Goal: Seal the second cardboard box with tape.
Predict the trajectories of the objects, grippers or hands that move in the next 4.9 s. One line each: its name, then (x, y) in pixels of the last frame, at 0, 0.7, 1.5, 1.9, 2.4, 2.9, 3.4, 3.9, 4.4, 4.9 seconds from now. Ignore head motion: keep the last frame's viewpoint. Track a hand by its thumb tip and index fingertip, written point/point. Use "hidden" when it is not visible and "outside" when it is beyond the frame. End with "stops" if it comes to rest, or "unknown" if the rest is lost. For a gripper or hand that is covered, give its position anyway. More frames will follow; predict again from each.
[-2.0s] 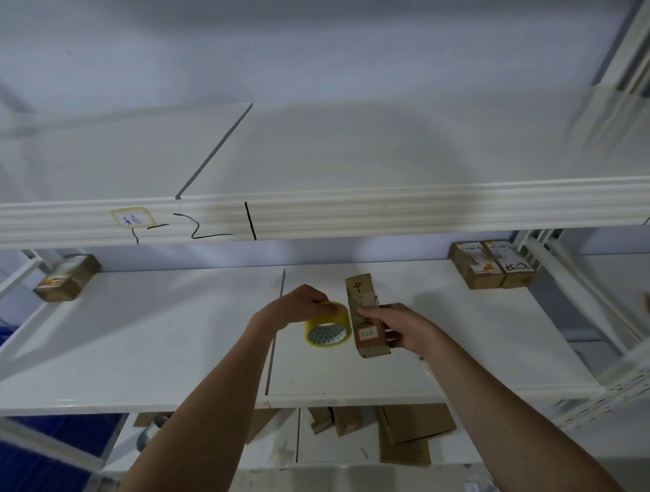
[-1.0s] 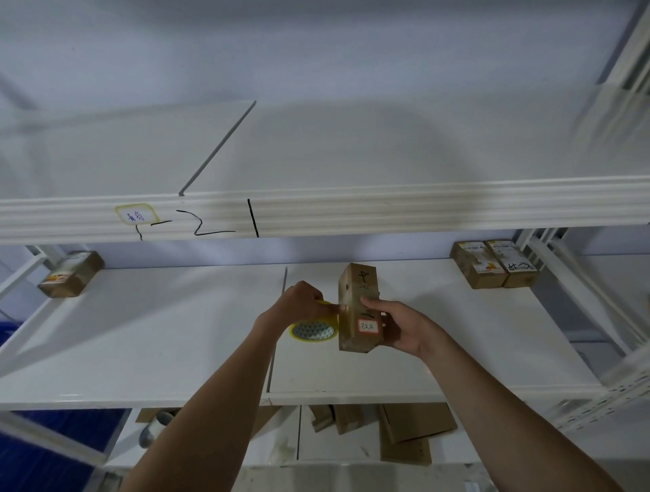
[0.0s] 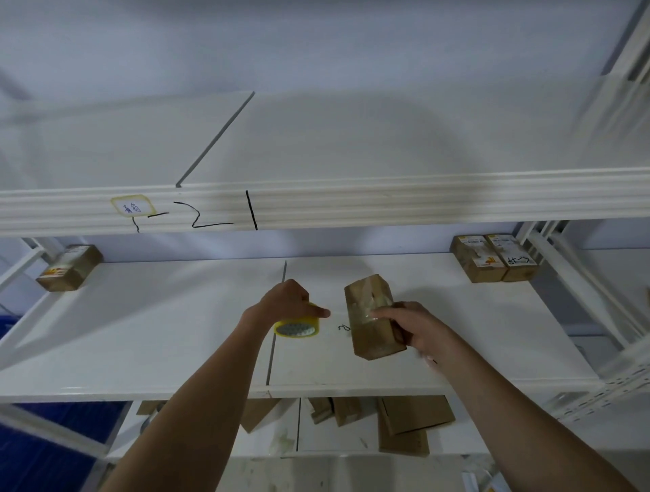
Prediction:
yellow tape roll: (297, 325) (307, 346) (308, 353) stops
small cardboard box with label: (374, 317) (372, 343) (368, 347) stops
small pink cutter: (431, 361) hidden hidden hidden (358, 317) (356, 334) (354, 335) (351, 336) (350, 337) (356, 337)
left hand: (328, 309)/(302, 313) (335, 327)/(309, 333) (333, 336)/(315, 336) (333, 336)/(315, 336) (336, 337)/(317, 337) (333, 328)/(315, 340) stops
right hand: (367, 314)/(373, 313) (370, 340)/(382, 344) (394, 332)/(407, 332) (426, 349)/(433, 353) (354, 318)/(358, 316) (349, 330)/(351, 330) (345, 331)/(346, 332) (342, 332)/(343, 336) (341, 330)/(340, 336) (344, 332)/(345, 346)

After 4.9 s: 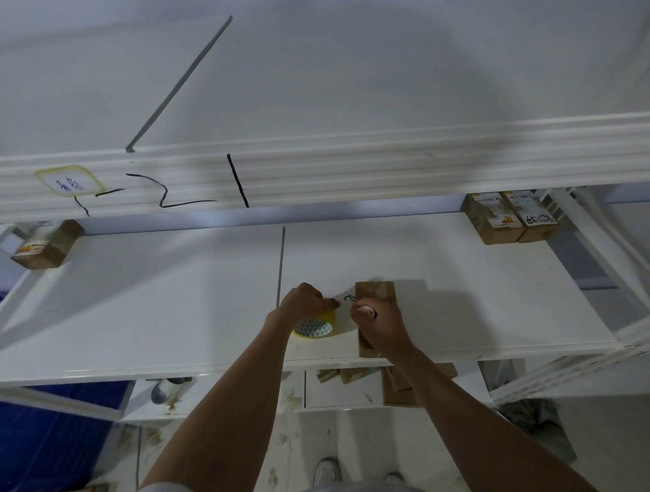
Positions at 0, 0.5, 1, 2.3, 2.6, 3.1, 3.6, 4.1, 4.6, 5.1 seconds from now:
yellow tape roll: (315, 325) (316, 326) (298, 336) (350, 371) (358, 387) (317, 410) (255, 449) (259, 438) (262, 418) (263, 411)
small pink cutter: (366, 311) (369, 303) (369, 299) (432, 324) stops
left hand: (338, 302)/(322, 311) (344, 306)/(339, 308) (304, 306)/(313, 306) (337, 313)/(339, 316) (339, 323)/(342, 325) (319, 366)/(308, 345) (288, 385)/(272, 388) (294, 374)/(283, 385) (290, 362)/(277, 381) (291, 366)/(281, 378)
right hand: (354, 306)/(354, 320) (367, 297)/(363, 298) (372, 297)/(365, 296) (339, 322)/(346, 312) (346, 323)/(347, 324) (323, 338)/(323, 340) (287, 363)/(286, 365) (293, 355)/(288, 360) (295, 345)/(288, 350) (291, 347)/(296, 333)

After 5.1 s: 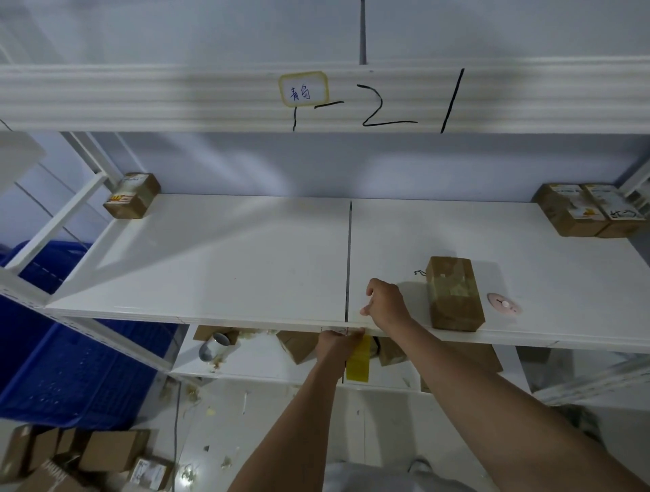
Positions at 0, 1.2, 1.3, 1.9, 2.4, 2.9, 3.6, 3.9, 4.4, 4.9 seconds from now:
yellow tape roll: (359, 357) hidden hidden (374, 349) stops
left hand: (364, 329)/(352, 340) (408, 291)/(405, 293) (424, 290)/(417, 295) (439, 290)/(436, 291) (435, 287)/(429, 296) (432, 284)/(425, 296) (424, 290)/(423, 296) (424, 277)/(427, 296) (427, 296)/(430, 298) (446, 273)/(425, 289)
right hand: (364, 312)/(370, 299) (462, 276)/(469, 272) (465, 282)/(479, 276) (458, 294)/(474, 287) (450, 292)/(473, 292) (451, 292)/(470, 292) (454, 292)/(471, 294) (455, 293)/(471, 293) (456, 298)/(473, 292) (460, 272)/(471, 288)

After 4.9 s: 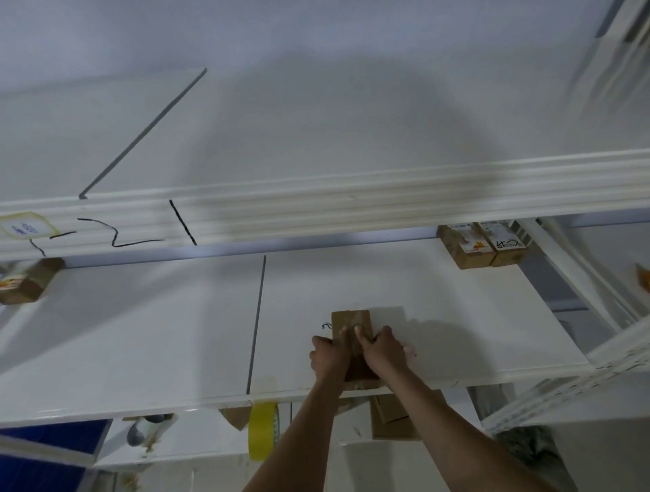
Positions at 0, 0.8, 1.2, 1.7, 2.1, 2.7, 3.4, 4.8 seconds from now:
small cardboard box with label: (353, 347) (354, 347) (349, 343) (350, 345) (352, 343) (343, 336) stops
left hand: (345, 326)/(331, 343) (342, 320)/(332, 338) (338, 337)/(332, 340) (344, 361)/(340, 347) (355, 367)/(352, 351) (354, 336)/(341, 345) (336, 328)/(335, 324) (348, 354)/(341, 326)
right hand: (357, 324)/(374, 336) (362, 313)/(371, 338) (362, 332)/(368, 334) (363, 355)/(354, 352) (359, 357)/(362, 345) (351, 349)/(360, 326) (351, 319)/(363, 311) (340, 337)/(341, 331)

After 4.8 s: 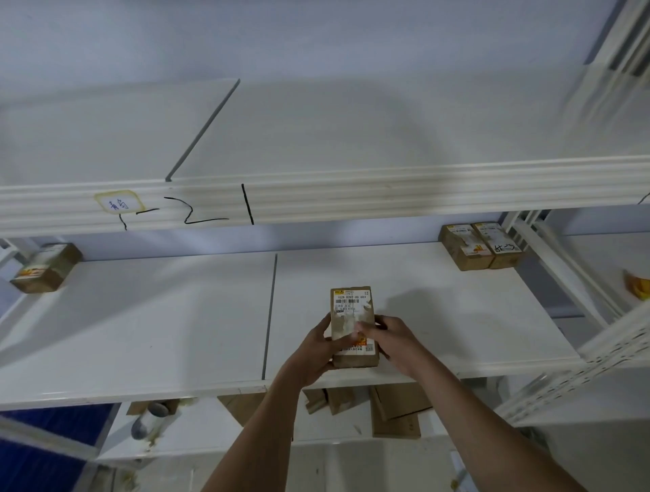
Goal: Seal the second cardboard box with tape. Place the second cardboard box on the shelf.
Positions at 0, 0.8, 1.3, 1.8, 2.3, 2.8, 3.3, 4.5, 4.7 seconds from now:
small cardboard box with label: (353, 327) (347, 319) (265, 329) (101, 372) (38, 340) (22, 306) (8, 301) (23, 275) (30, 268)
left hand: (361, 340)/(353, 316) (335, 320)/(335, 321) (252, 326)/(258, 333) (91, 362)/(117, 368) (29, 332)/(56, 343) (22, 316)/(25, 313) (14, 308)/(21, 305) (27, 307)/(36, 279) (37, 297)/(39, 271)
right hand: (353, 325)/(353, 321) (342, 338)/(342, 325) (264, 333)/(272, 304) (116, 371)/(124, 342) (47, 338)/(66, 318) (42, 307)/(60, 295) (26, 302)/(59, 296) (59, 311)/(68, 278) (62, 303)/(71, 272)

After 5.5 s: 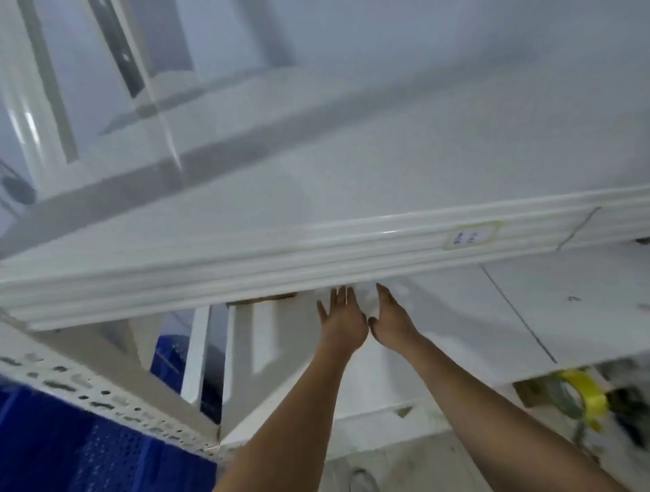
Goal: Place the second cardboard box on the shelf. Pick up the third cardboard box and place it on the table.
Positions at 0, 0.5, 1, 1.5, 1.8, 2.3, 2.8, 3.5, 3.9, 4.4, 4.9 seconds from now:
small cardboard box with label: hidden (639, 225) (639, 225) (639, 225) (639, 225) (639, 225) (643, 230) outside (636, 249) (633, 275) (637, 269)
left hand: (357, 312)/(345, 284) (545, 337)/(532, 304) outside outside outside outside outside/(638, 237) outside/(622, 260) outside outside/(649, 257) outside/(649, 262)
right hand: (370, 319)/(381, 284) (576, 353)/(601, 323) outside outside outside outside outside outside outside outside/(643, 259) outside

